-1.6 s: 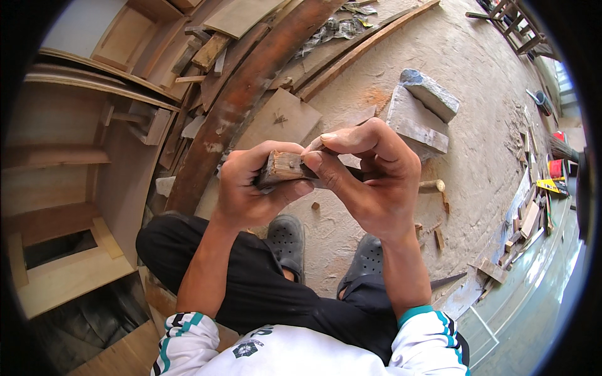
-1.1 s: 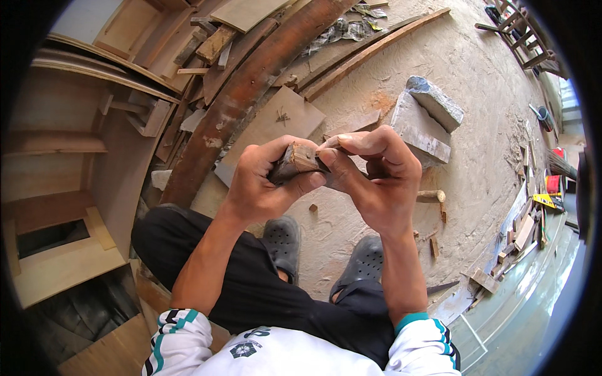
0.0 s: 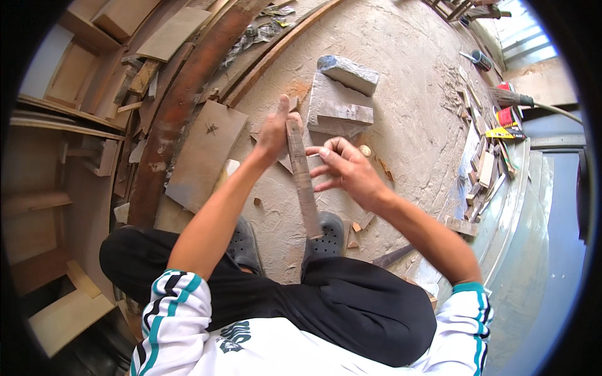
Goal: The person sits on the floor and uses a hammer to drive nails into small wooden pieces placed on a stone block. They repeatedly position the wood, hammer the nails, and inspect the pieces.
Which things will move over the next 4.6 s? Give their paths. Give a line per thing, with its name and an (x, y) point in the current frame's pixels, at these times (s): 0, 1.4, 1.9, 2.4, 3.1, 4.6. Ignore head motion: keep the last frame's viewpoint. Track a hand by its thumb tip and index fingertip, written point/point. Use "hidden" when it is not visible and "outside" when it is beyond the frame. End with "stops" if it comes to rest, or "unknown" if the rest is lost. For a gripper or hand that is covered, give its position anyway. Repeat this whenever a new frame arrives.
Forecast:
long narrow wooden stick: (303, 177) (340, 168) (360, 119) (343, 124) (299, 124) (344, 141)
claw hammer with wooden handle: (364, 151) (364, 151) (364, 151) hidden hidden (384, 162)
left hand: (283, 95)/(295, 135) (328, 132)/(336, 115) (330, 133)/(333, 117) (327, 110)/(323, 94) (311, 103)/(325, 119) (341, 126)/(328, 131)
right hand: (323, 148)/(322, 154) (343, 165)/(334, 172) (371, 119)/(363, 126) (355, 124)/(342, 127) (319, 127)/(324, 137) (404, 157)/(411, 153)

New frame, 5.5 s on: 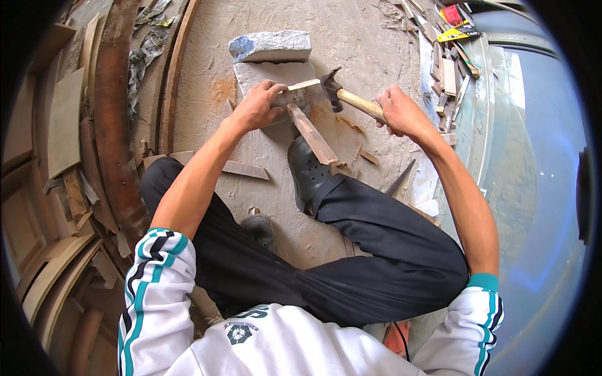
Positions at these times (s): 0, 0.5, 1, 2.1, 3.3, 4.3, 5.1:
short wooden crosspiece board: (296, 92) (301, 91) (300, 92) (282, 99) (298, 95) (301, 94) (311, 95)
claw hammer with wooden handle: (355, 101) (359, 105) (350, 113) stops
left hand: (280, 110)/(285, 88) (280, 108)/(284, 92) (282, 108)/(282, 89) (273, 78)/(272, 72) (279, 111)/(279, 92) (278, 106)/(278, 94) (287, 119)/(307, 89)
right hand: (377, 95)/(385, 104) (370, 105)/(361, 114) (364, 132)/(367, 137) (291, 84)/(286, 78) (296, 113)/(313, 128) (295, 119)/(304, 129) (356, 154)/(361, 152)

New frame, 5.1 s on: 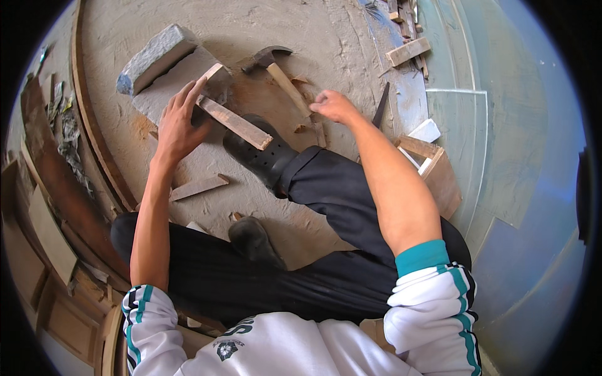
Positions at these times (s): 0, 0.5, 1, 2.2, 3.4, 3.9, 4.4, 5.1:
long narrow wooden stick: (234, 122) (236, 122) (236, 118) (220, 127) stops
short wooden crosspiece board: (211, 83) (213, 80) (211, 80) (194, 95) (194, 91) (198, 84) (202, 84) (196, 87)
claw hammer with wooden handle: (281, 79) (302, 53) (300, 61) (286, 55) (286, 55) (286, 55) (286, 55) (305, 62)
left hand: (205, 120)/(204, 79) (209, 119)/(210, 92) (210, 119)/(202, 79) (191, 126)/(177, 113) (187, 100)/(178, 88) (193, 70)/(189, 64) (198, 76)/(196, 72) (197, 92)/(197, 90)
right hand: (312, 108)/(320, 102) (322, 67)/(329, 56) (303, 82)/(311, 75) (228, 82)/(241, 88) (215, 66)/(221, 69) (192, 60)/(195, 55) (207, 57)/(215, 60) (297, 82)/(322, 71)

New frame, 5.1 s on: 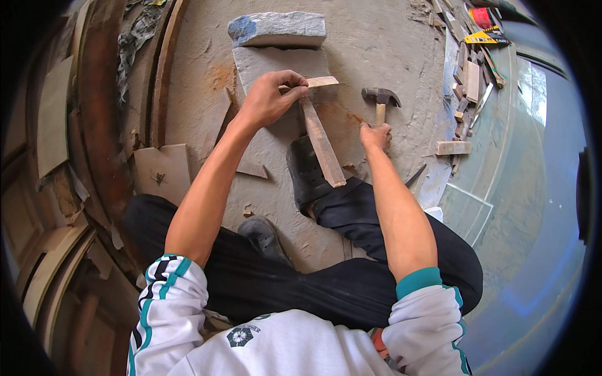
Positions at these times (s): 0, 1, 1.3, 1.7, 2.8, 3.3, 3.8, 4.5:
short wooden crosspiece board: (311, 86) (313, 86) (313, 87) (314, 86) (304, 87) (305, 86) (297, 89) (303, 88)
claw hammer with wooden handle: (380, 113) (379, 115) (379, 111) (393, 63) (357, 95) (339, 82) (335, 91) (356, 85)
left hand: (307, 89)/(303, 85) (308, 94)/(304, 88) (312, 95)/(308, 89) (307, 92)/(304, 84) (302, 101)/(299, 95) (306, 104)/(304, 98) (306, 104)/(304, 99) (282, 72)/(278, 71)
right hand: (364, 124)/(385, 127) (367, 116)/(381, 118) (367, 102)/(370, 109) (373, 58)/(379, 65) (348, 109)/(357, 96) (332, 103)/(343, 84) (335, 105)/(347, 87) (349, 100)/(358, 95)

